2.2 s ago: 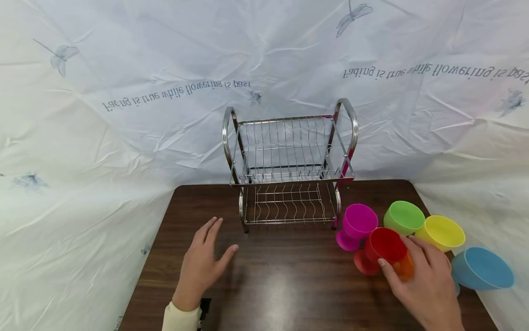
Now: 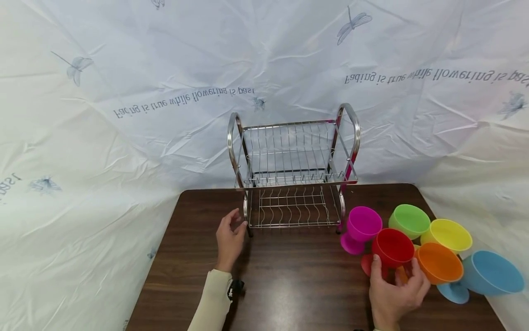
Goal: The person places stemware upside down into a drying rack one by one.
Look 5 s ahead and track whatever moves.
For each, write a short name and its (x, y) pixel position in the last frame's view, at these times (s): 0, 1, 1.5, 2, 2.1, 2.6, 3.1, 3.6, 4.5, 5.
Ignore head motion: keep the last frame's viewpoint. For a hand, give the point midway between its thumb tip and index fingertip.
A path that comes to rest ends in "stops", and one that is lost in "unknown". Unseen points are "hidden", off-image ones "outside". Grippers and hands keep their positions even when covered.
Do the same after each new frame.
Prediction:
red plastic goblet: (388, 252) (388, 258) (387, 266) (383, 260) (380, 258) (356, 247) (345, 243) (333, 240) (311, 244) (311, 245)
left hand: (243, 217) (247, 214) (247, 214) (247, 213) (247, 213) (247, 213) (247, 216) (268, 228) (303, 240) (305, 242)
right hand: (402, 259) (400, 263) (400, 270) (392, 264) (387, 260) (362, 252) (351, 248) (337, 245) (312, 249) (310, 253)

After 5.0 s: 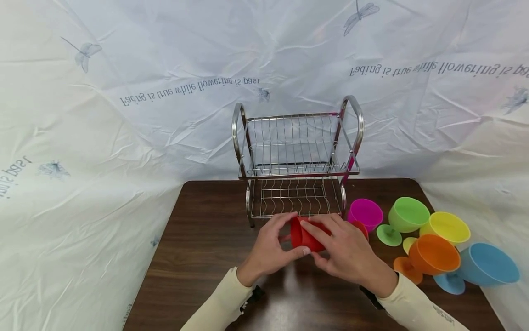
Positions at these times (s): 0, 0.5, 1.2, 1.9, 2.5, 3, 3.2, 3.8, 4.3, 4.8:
red plastic goblet: (312, 234) (310, 234) (313, 224) (311, 223) (315, 227) (314, 226) (314, 226) (320, 217) (321, 196) (308, 178)
left hand: (307, 231) (305, 229) (294, 224) (292, 226) (297, 229) (296, 228) (296, 228) (283, 221) (258, 209) (249, 206)
right hand: (310, 242) (309, 239) (329, 232) (331, 226) (328, 228) (327, 226) (327, 226) (331, 216) (333, 193) (318, 173)

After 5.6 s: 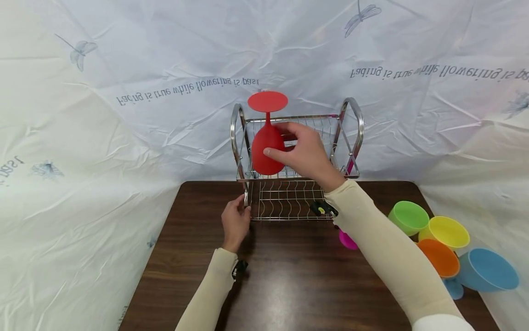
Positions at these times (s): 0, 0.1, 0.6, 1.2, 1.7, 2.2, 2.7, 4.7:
right hand: (270, 138) (268, 137) (263, 138) (263, 145) (266, 144) (301, 144) (367, 177) (524, 278)

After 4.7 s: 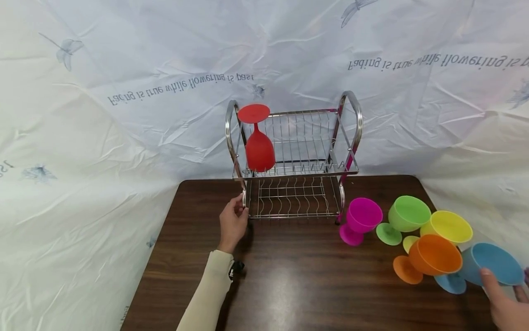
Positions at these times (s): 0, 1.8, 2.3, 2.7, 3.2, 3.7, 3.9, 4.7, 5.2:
blue plastic goblet: (485, 268) hidden hidden hidden (407, 219) (350, 218) (331, 219) (302, 227) (300, 229)
left hand: (245, 202) (245, 205) (244, 207) (244, 210) (249, 211) (269, 215) (276, 216) (289, 221) (290, 223)

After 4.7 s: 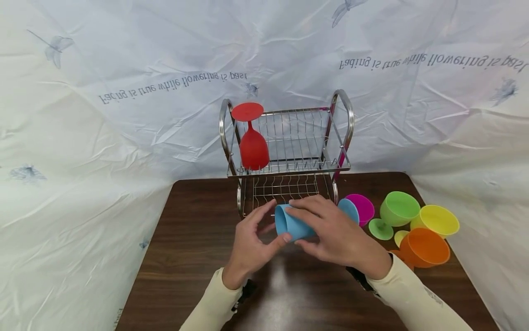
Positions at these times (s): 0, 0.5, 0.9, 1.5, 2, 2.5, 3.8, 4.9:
blue plastic goblet: (298, 222) (296, 225) (297, 220) (299, 212) (305, 215) (308, 216) (305, 154) (290, 139)
left hand: (284, 217) (286, 219) (283, 216) (275, 215) (281, 215) (284, 216) (252, 204) (240, 197)
right hand: (293, 230) (290, 231) (295, 228) (317, 220) (321, 218) (321, 216) (314, 154) (294, 134)

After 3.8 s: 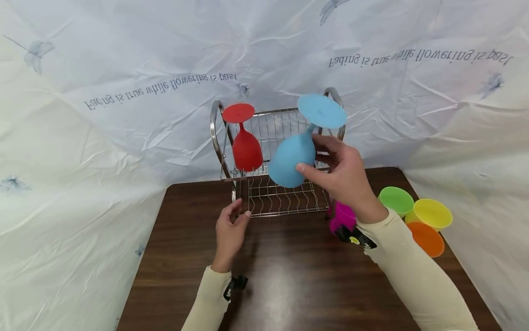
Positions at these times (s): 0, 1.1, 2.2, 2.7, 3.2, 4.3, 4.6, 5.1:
blue plastic goblet: (298, 154) (282, 138) stops
orange plastic goblet: (425, 241) (425, 241) (425, 241) (425, 241) (425, 241) (425, 241) (413, 246) (415, 246)
left hand: (246, 206) (234, 199) stops
right hand: (307, 153) (286, 134) (293, 132) (343, 144) (406, 193) (436, 252) (427, 250) (423, 250)

